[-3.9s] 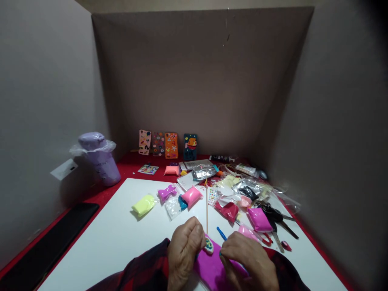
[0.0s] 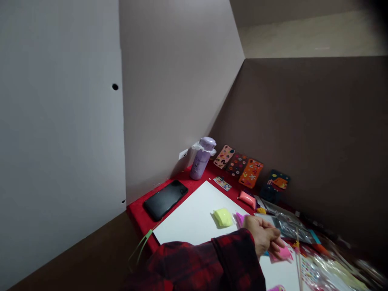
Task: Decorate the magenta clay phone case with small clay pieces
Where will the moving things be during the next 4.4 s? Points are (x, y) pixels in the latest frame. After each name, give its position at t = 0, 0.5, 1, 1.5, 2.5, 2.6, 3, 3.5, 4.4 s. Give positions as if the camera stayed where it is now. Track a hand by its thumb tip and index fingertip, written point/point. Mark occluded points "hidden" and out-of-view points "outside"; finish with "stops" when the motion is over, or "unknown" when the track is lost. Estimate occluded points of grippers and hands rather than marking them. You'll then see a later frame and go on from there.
left hand: (286, 227)/(279, 234) (295, 238)/(279, 241) unknown

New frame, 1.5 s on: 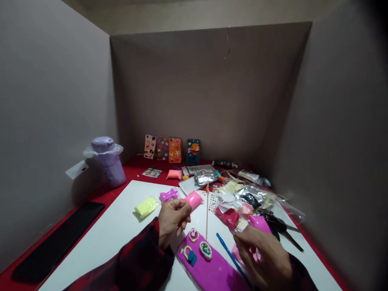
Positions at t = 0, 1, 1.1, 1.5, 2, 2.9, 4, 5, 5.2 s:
left hand: (195, 205)/(189, 213) (194, 203)/(188, 212) (196, 207)/(189, 212) (195, 209)/(191, 207) (195, 205)/(188, 213) (193, 201)/(187, 218) (207, 231)/(202, 238) (215, 243)/(216, 253) (214, 240)/(215, 249)
right hand: (240, 240)/(237, 239) (238, 241)/(235, 241) (237, 240)/(234, 242) (237, 242)/(233, 245) (236, 243)/(233, 246) (239, 246)/(234, 248) (242, 244)/(239, 244) stops

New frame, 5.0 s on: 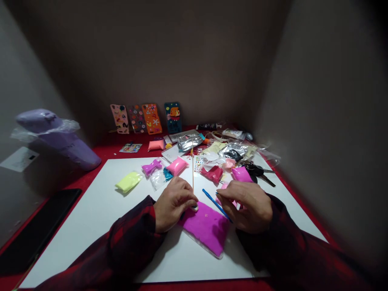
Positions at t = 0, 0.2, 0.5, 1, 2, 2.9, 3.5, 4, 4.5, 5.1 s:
small yellow clay piece: (217, 194) (217, 195) (216, 193) (203, 203) (207, 203) (208, 201) (208, 201) (208, 202) (204, 204) (203, 206)
left hand: (198, 200)/(200, 207) (196, 198)/(199, 204) (189, 191)/(193, 195) (201, 204)/(203, 208) (194, 196)/(192, 202) (197, 201)/(200, 206) (182, 205)/(199, 209) (182, 206)/(198, 208) (202, 204)/(205, 207) (201, 203)/(202, 212)
right hand: (222, 194)/(216, 197) (221, 194)/(217, 197) (220, 195)/(215, 198) (210, 205)/(203, 205) (214, 203)/(207, 208) (214, 203)/(209, 206) (215, 203)/(209, 206) (215, 203)/(208, 206) (211, 208)/(203, 205) (209, 208)/(203, 209)

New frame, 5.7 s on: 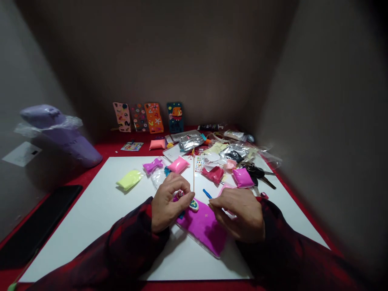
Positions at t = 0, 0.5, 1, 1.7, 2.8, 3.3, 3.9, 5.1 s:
left hand: (193, 191)/(190, 200) (196, 195)/(192, 202) (195, 198)/(194, 205) (197, 199)/(199, 205) (183, 200)/(195, 206) (183, 202)/(198, 205) (183, 203)/(197, 207) (205, 205)/(205, 214)
right hand: (216, 204)/(210, 210) (216, 204)/(210, 209) (216, 205)/(210, 209) (216, 204)/(210, 209) (216, 204)/(210, 209) (216, 204)/(210, 209) (216, 205)/(210, 210) (210, 210)/(202, 208)

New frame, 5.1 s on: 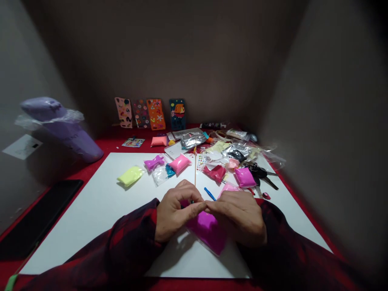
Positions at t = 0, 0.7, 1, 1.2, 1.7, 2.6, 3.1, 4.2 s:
left hand: (207, 203)/(208, 213) (204, 198)/(202, 204) (198, 191)/(195, 198) (195, 187)/(194, 198) (195, 188)/(192, 201) (193, 194)/(198, 200) (183, 199)/(196, 202) (186, 195)/(197, 200)
right hand: (213, 209)/(205, 206) (216, 205)/(212, 210) stops

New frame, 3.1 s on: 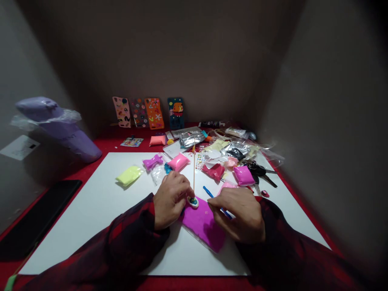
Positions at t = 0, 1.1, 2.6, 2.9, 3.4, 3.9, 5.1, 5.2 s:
left hand: (181, 198)/(194, 201) (184, 194)/(195, 199) (194, 188)/(189, 194) (193, 186)/(189, 195) (194, 192)/(190, 198) (194, 195)/(193, 199) (188, 192)/(193, 197) (186, 191)/(191, 196)
right hand: (214, 205)/(209, 209) (215, 204)/(208, 209) (209, 202)/(208, 206) (206, 201)/(205, 206) (206, 201)/(206, 206) (207, 201)/(207, 206) (211, 196)/(206, 198) (213, 195)/(205, 196)

